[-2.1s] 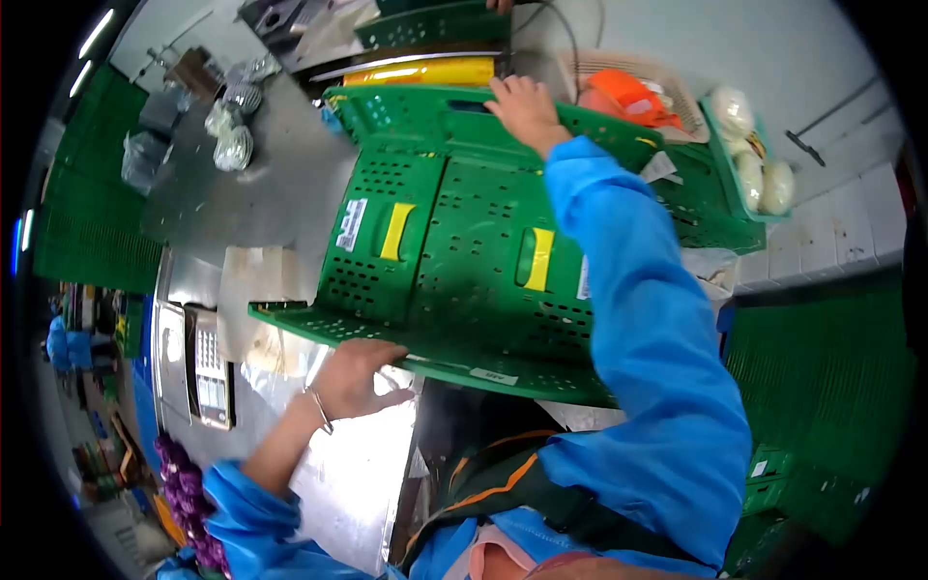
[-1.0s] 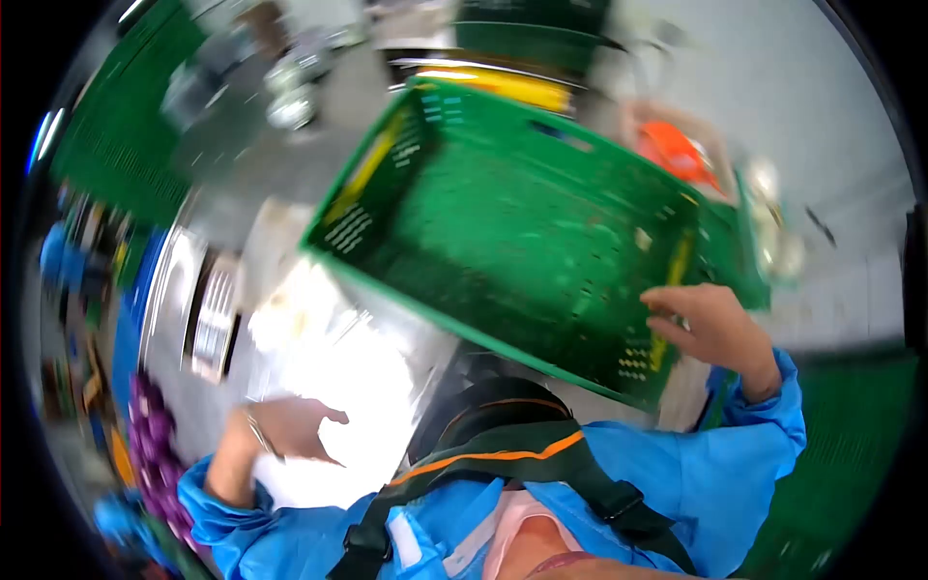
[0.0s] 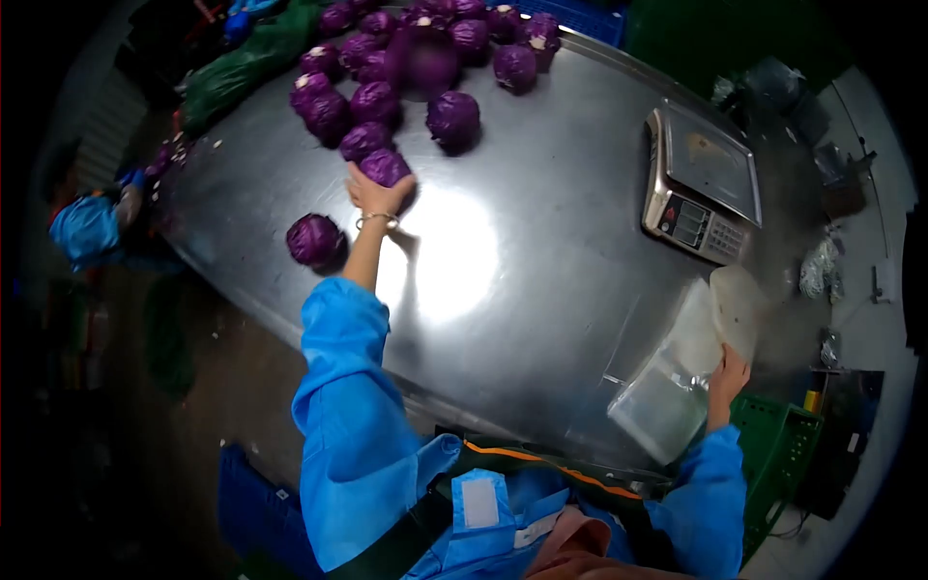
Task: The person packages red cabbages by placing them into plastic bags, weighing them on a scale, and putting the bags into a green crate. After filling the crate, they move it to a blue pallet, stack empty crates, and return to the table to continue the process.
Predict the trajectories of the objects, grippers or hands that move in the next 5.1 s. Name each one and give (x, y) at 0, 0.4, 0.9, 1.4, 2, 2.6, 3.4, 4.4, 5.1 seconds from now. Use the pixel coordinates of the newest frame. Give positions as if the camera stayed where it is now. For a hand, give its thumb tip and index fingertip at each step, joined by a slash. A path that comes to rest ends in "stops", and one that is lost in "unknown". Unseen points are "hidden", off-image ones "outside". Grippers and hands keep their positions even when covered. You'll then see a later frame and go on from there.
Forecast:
stained translucent plastic sheet: (737, 312) (579, 369) stops
red cabbage with ragged leaves: (384, 170) (439, 193) (730, 202) (728, 165) (728, 165) (733, 186) (648, 367) (618, 410) (673, 275)
round red cabbage: (365, 142) (365, 142) (384, 134) (383, 186) (664, 307) (743, 124) (736, 173) (745, 247) (650, 374)
left hand: (410, 186)/(351, 166) (446, 205)/(436, 170) (397, 159)/(374, 117) (389, 196)/(357, 173) (629, 282)/(646, 272) (734, 141)/(710, 86) (722, 125)/(725, 86) (747, 271)/(747, 217) (648, 399)/(653, 354)
right hand: (720, 365)/(724, 347) (618, 404)/(611, 372) (744, 204)/(742, 198) (706, 276)/(725, 270) (738, 258)/(758, 242) (723, 207)/(738, 182) (677, 402)/(691, 382) (612, 436)/(640, 395) (672, 294)/(705, 267)

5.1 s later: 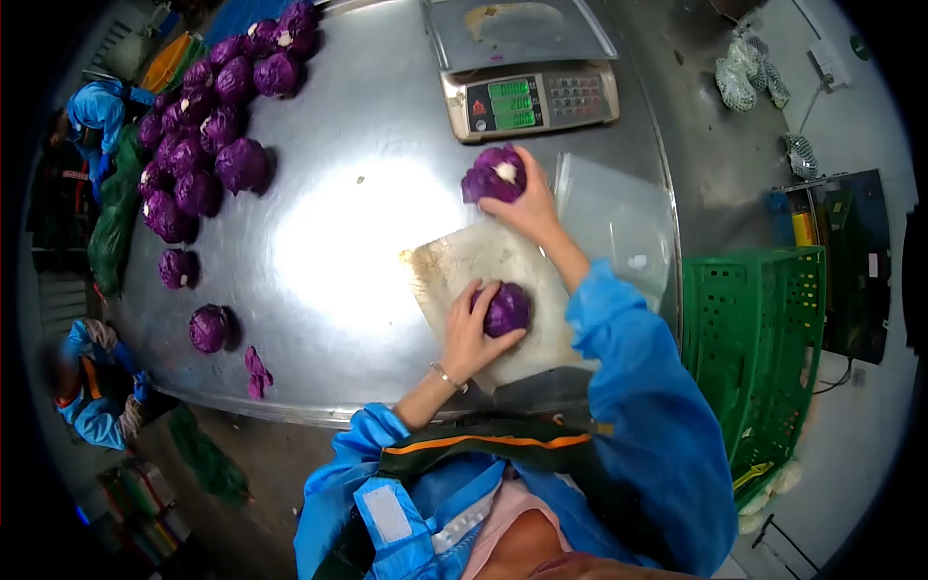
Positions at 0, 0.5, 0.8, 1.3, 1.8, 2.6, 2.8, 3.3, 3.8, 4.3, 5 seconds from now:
stained translucent plastic sheet: (493, 302) (510, 306) (550, 335) (580, 453) (560, 439) (513, 368) (513, 361) (495, 358) (479, 356) (521, 298) (673, 357)
red cabbage with ragged leaves: (494, 177) (467, 171) stops
round red cabbage: (502, 309) (502, 307) (553, 352) (589, 470) (561, 462) (514, 358) (508, 339) (492, 347) (467, 344) (451, 312) (451, 311)
clear plastic bag: hidden hidden (509, 299) (509, 276) (530, 326) (499, 313) (494, 301) (460, 309) (460, 349) (414, 377) (425, 402)
left hand: (519, 335)/(495, 285) (473, 318)/(464, 296) (550, 375)/(545, 336) (521, 355)/(536, 340) (513, 353)/(516, 347) (462, 366)/(458, 353) (457, 343)/(443, 320) (435, 358)/(436, 353) (424, 421)/(422, 416) (361, 388)/(372, 396) (382, 436)/(380, 441)
right hand: (490, 203)/(523, 149) (494, 313)/(522, 272) (583, 335)/(560, 325) (629, 472)/(615, 459) (571, 465)/(571, 420) (546, 396)/(547, 389) (548, 350)/(548, 338) (524, 371)/(536, 345) (503, 419)/(504, 424) (549, 405)/(541, 403) (495, 533)/(484, 531)

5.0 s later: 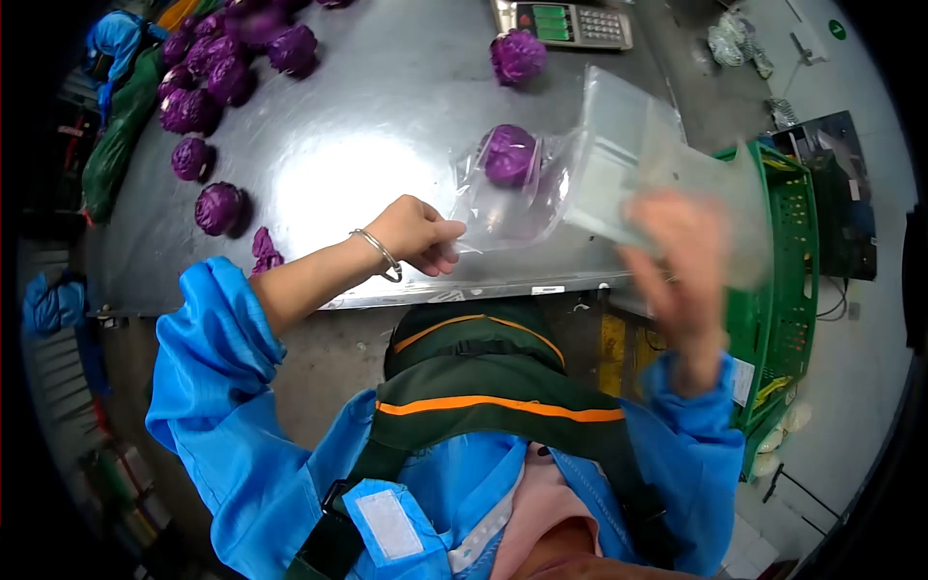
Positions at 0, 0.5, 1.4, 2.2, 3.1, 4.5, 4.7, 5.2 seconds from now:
stained translucent plastic sheet: (703, 215) (647, 162) (647, 162) (647, 162) (647, 162) (654, 166) (636, 172) (530, 198)
round red cabbage: (509, 155) (509, 155) (509, 155) (509, 155) (453, 239) (797, 220) (778, 211) (756, 193)
clear plastic bag: (510, 186) (492, 184) (490, 175) (494, 168) (459, 212) (813, 216) (789, 208) (762, 190)
left hand: (460, 225)/(450, 244) (438, 202)/(446, 217) (440, 171)/(448, 189) (392, 151)/(397, 165) (387, 175)/(393, 181) (613, 155)/(605, 122) (586, 176)/(580, 143) (475, 214)/(463, 191)
right hand: (643, 254)/(643, 223) (441, 240)/(451, 220) (708, 329)/(729, 302) (678, 304)/(681, 287) (550, 172)/(547, 188) (835, 239)/(817, 213) (812, 226)/(796, 211) (780, 196)/(775, 198)

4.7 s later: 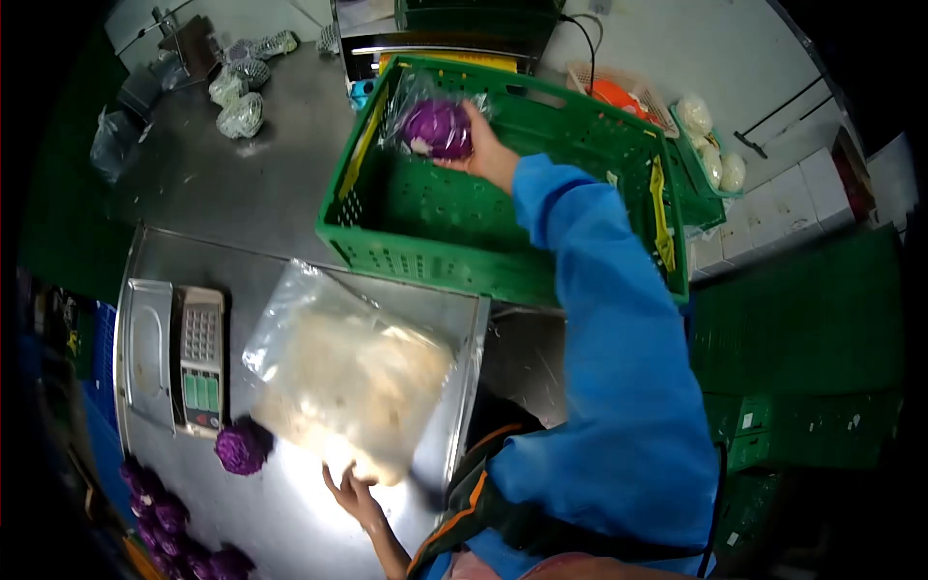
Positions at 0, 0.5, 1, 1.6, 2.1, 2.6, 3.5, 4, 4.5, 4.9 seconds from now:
stained translucent plastic sheet: (352, 391) (370, 484) (356, 487) stops
red cabbage with ragged leaves: (242, 447) (242, 447) (242, 447) (244, 530) (136, 459) (130, 479) (152, 428) (296, 497) (274, 539) (254, 538)
round red cabbage: (438, 129) (410, 136) hidden hidden hidden (407, 152) stops
round red cabbage: outside outside outside outside outside (253, 567) (127, 408) (134, 411) (134, 411) (135, 403)
clear plastic bag: (435, 120) (407, 134) hidden hidden hidden (403, 153) stops
left hand: (354, 475)/(322, 463) (380, 540)/(360, 536) outside outside outside outside/(239, 553) (136, 406)/(115, 417) outside (283, 560)/(259, 529) (254, 536)/(244, 550)
right hand: (465, 102)/(440, 120) (417, 125)/(421, 128) (253, 482)/(219, 442) (219, 505)/(224, 491) (144, 414)/(119, 385) (166, 343)/(174, 327) (182, 410)/(162, 362) (299, 481)/(287, 462) (278, 530)/(255, 512) (141, 420)/(116, 376)

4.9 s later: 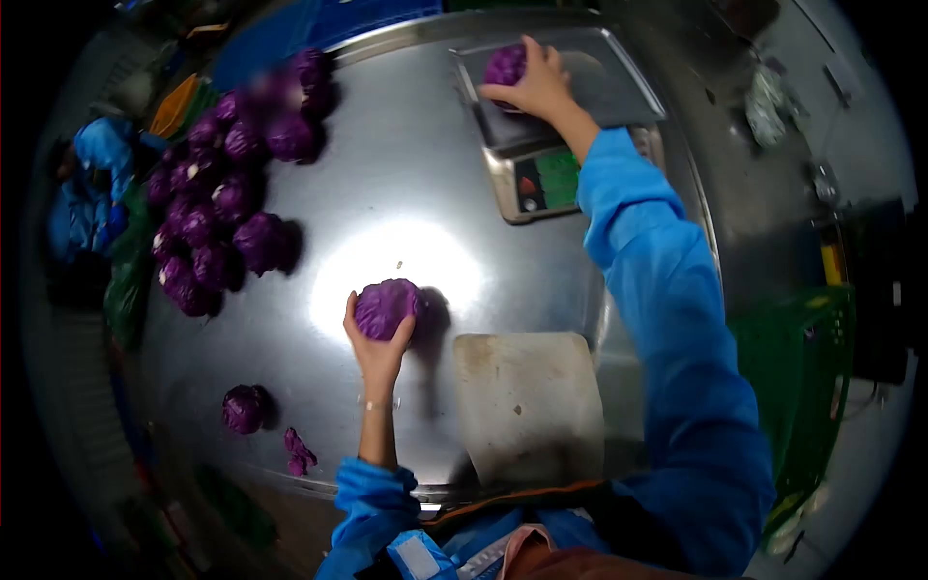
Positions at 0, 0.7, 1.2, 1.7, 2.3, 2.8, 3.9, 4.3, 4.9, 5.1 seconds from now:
stained translucent plastic sheet: (528, 406) (536, 414) (582, 427) (627, 509) (558, 458) (531, 434) (493, 353) (511, 327) (695, 302) (695, 302)
red cabbage with ragged leaves: (387, 310) (366, 278) stops
round red cabbage: (509, 72) (523, 428) (600, 454) (634, 536) (572, 462) (527, 459) (440, 515) (426, 510) (426, 510) (467, 512)
clear plastic bag: hidden hidden hidden (633, 387) (557, 419) (526, 406) (439, 521) (419, 513) (462, 468) (473, 474)
left hand: (408, 323)/(354, 299) (476, 432)/(483, 418) (587, 493)/(593, 456) (607, 404)/(627, 395) (553, 446)/(553, 438) (483, 452)/(479, 451) (390, 470)/(394, 478) (407, 459)/(357, 416) (457, 528)/(465, 520) (472, 529)/(449, 494)
right hand: (496, 89)/(540, 37) (560, 450)/(603, 409) (619, 437)/(610, 409) (668, 535)/(646, 520) (574, 460)/(619, 432) (570, 453)/(569, 450) (592, 510)/(594, 478) (485, 517)/(446, 519) (511, 475)/(528, 432) (507, 461)/(530, 425)

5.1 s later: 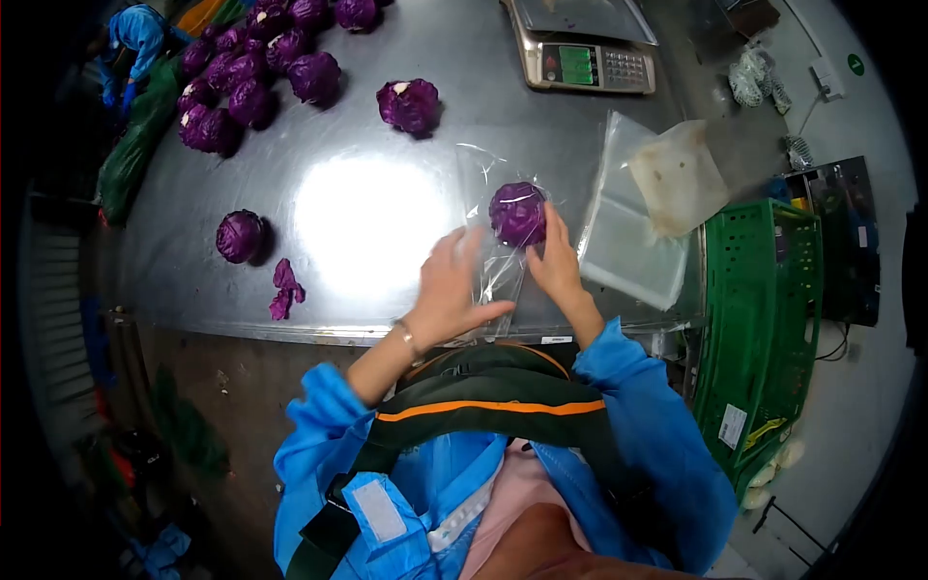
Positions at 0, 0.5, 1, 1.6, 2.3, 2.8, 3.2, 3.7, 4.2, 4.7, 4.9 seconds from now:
round red cabbage: (518, 213) (523, 213) (530, 211) (552, 191) (511, 244) (500, 249) (500, 249) (465, 306) (468, 296) (475, 301) (550, 277)
clear plastic bag: (503, 232) (508, 236) (515, 230) (543, 191) (495, 276) (480, 280) (486, 283) (476, 292) (469, 292) (477, 296) (557, 271)
left hand: (494, 308)/(483, 237) (479, 262)/(481, 237) (519, 222)/(521, 208) (490, 136)/(494, 137) (451, 274)/(446, 281) (411, 301)/(409, 306) (397, 285)/(405, 258) (422, 238)/(422, 246) (405, 250)/(411, 267) (459, 302)/(465, 272) (525, 264)/(528, 242)
right hand: (526, 252)/(553, 203) (508, 293)/(551, 246) (533, 269)/(580, 234) (617, 191)/(611, 180) (469, 302)/(471, 288) (628, 531)/(610, 543) (561, 370)/(584, 343) (567, 259)/(559, 271) (539, 257)/(538, 276) (497, 306)/(499, 273) (608, 264)/(568, 254)

